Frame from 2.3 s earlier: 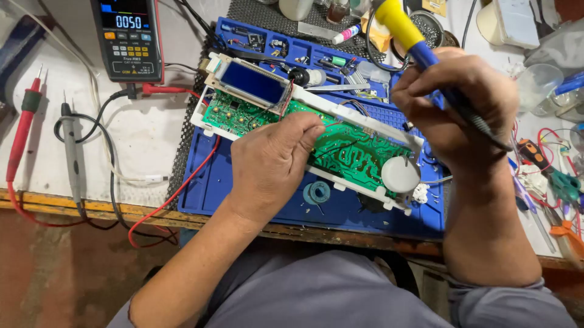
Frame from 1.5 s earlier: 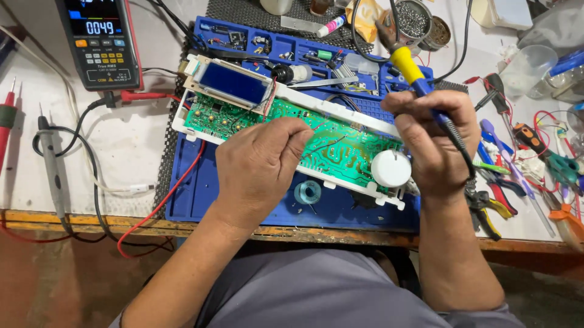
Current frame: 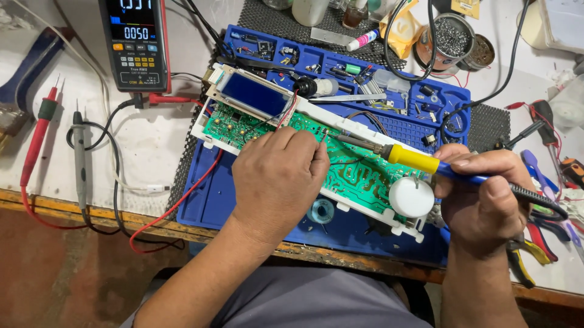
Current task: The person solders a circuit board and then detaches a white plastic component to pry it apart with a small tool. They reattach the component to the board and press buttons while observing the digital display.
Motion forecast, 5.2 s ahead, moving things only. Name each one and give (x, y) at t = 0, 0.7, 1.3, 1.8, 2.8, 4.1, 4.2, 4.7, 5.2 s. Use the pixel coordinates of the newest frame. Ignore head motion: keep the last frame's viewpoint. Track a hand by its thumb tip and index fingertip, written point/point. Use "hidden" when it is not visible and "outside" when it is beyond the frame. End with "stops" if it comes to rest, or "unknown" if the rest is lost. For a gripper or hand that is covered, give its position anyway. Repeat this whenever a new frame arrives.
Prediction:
yellow and blue soldering iron: (425, 163) (423, 162) (436, 142) (426, 143) (427, 155) (424, 161) stops
small light blue solder spool: (320, 210) (320, 210) (320, 210) (326, 211) (324, 125) stops
thin red wire: (288, 109) (288, 111) (291, 106) (280, 161) stops
left hand: (321, 145)/(305, 160) (317, 144)/(304, 160) (327, 141)/(316, 141) (317, 235)/(329, 213) (323, 136)/(320, 122) stops
right hand: (502, 183)/(465, 179) (496, 177)/(463, 175) (510, 165)/(472, 159) (490, 167)/(457, 161) (498, 169)/(462, 173) (497, 175)/(458, 176) (496, 173)/(458, 177) (497, 174)/(458, 172) (497, 173)/(459, 177)

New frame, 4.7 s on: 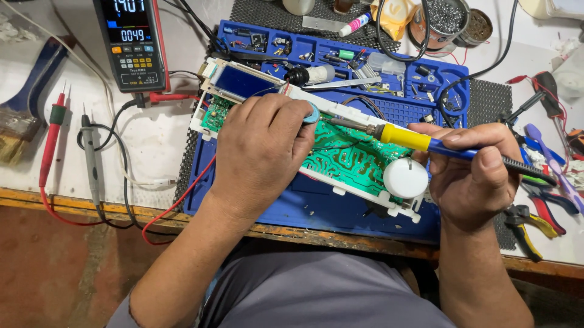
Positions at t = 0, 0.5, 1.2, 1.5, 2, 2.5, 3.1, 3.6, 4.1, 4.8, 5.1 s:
small light blue solder spool: (310, 113) (306, 110) (279, 207) stops
thin red wire: (271, 152) (271, 152) (271, 152) (293, 149) (324, 120) (319, 119) (307, 127) stops
left hand: (308, 122)/(304, 113) (307, 123)/(301, 109) (282, 231)/(281, 202) (279, 185)/(294, 161) (304, 157)/(302, 128) (315, 134)/(314, 112) (300, 138)/(300, 130) (300, 136)/(297, 130) stops
right hand: (492, 150)/(453, 151) (493, 149)/(455, 155) (489, 144)/(454, 153) (485, 142)/(450, 151) (484, 140)/(451, 149) stops

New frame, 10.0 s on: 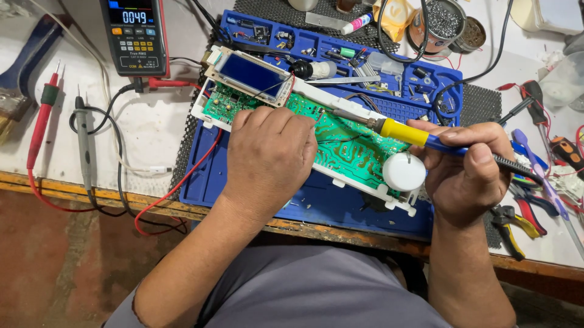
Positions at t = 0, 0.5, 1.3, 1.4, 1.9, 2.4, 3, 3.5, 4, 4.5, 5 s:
yellow and blue soldering iron: (416, 137) (417, 137) (423, 135) (423, 135) (423, 136) (424, 137) (434, 132) (453, 122) (455, 121) (457, 113) (476, 110)
green circuit board in white frame: (308, 132) (308, 132) (308, 132) (308, 132) (308, 132) (308, 132) (308, 132) (308, 132) (308, 132) (308, 132) (326, 138)
taped light bulb in black socket: (313, 69) (313, 69) (313, 69) (313, 69) (313, 69) (313, 69) (313, 69) (313, 69) outside (200, 184) (218, 201)
thin red wire: (318, 119) (317, 120) (319, 119) (319, 120) (321, 120) (321, 121) (323, 138) stops
left hand: (309, 130)/(307, 130) (310, 130)/(308, 128) (310, 130)/(309, 129) (310, 130)/(308, 130) (311, 130)/(310, 129) (310, 131)/(308, 132) (323, 133)/(317, 119) (322, 39)/(319, 31) (332, 27)/(298, 5) (234, 171)/(186, 188) (279, 171)/(337, 87)
right hand: (482, 145)/(452, 149) (484, 146)/(452, 152) (492, 146)/(457, 150) (492, 146)/(457, 151) (492, 148)/(458, 152) (493, 147)/(459, 151) (507, 149)/(471, 147) (526, 146)/(481, 141) (525, 150)/(483, 141) (527, 149)/(485, 133) (546, 142)/(509, 125)

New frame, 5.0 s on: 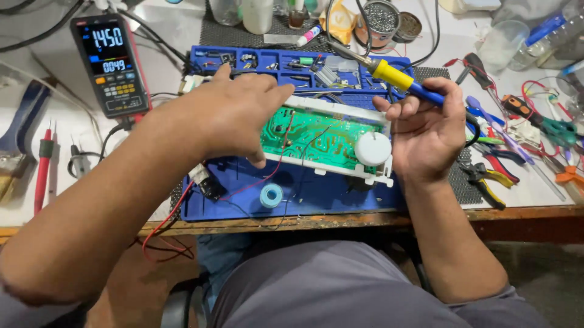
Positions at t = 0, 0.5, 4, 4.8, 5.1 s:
yellow and blue soldering iron: (403, 82) (406, 52) hidden hidden hidden
green circuit board in white frame: (292, 132) (293, 110) (294, 125) stops
small white plastic connector cluster: hidden (397, 172) (397, 172) (404, 174) (459, 157)
left hand: (257, 167)/(291, 87) (280, 143)/(290, 68) (244, 221)/(237, 214) (215, 242)/(215, 241) (241, 249)/(240, 243)
right hand: (460, 93)/(430, 87) (471, 65)/(434, 62) unknown

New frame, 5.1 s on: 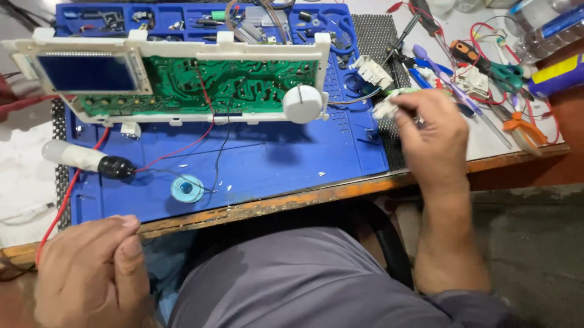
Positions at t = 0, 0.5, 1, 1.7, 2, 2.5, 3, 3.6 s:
green circuit board in white frame: (182, 82) (182, 82) (182, 82) (182, 82) (182, 82) (187, 85) (189, 91) (183, 100)
small white plastic connector cluster: (387, 108) (408, 80) stops
white plastic switch block with wires: (373, 72) (373, 72) (368, 87) (373, 125) (375, 124) (373, 90) stops
left hand: (127, 239)/(127, 232) (145, 234)/(142, 227) (269, 247)/(264, 235) (377, 157)/(372, 141) (377, 161)/(381, 140) (215, 97)/(191, 30) (181, 75)/(187, 38) (187, 89)/(194, 47)
right hand: (393, 112)/(393, 101) (385, 105)/(398, 78) (375, 113)/(393, 91) (397, 153)/(414, 119) (393, 152)/(399, 106) (341, 64)/(331, 23) (242, 64)/(242, 69) (244, 81)/(253, 84)

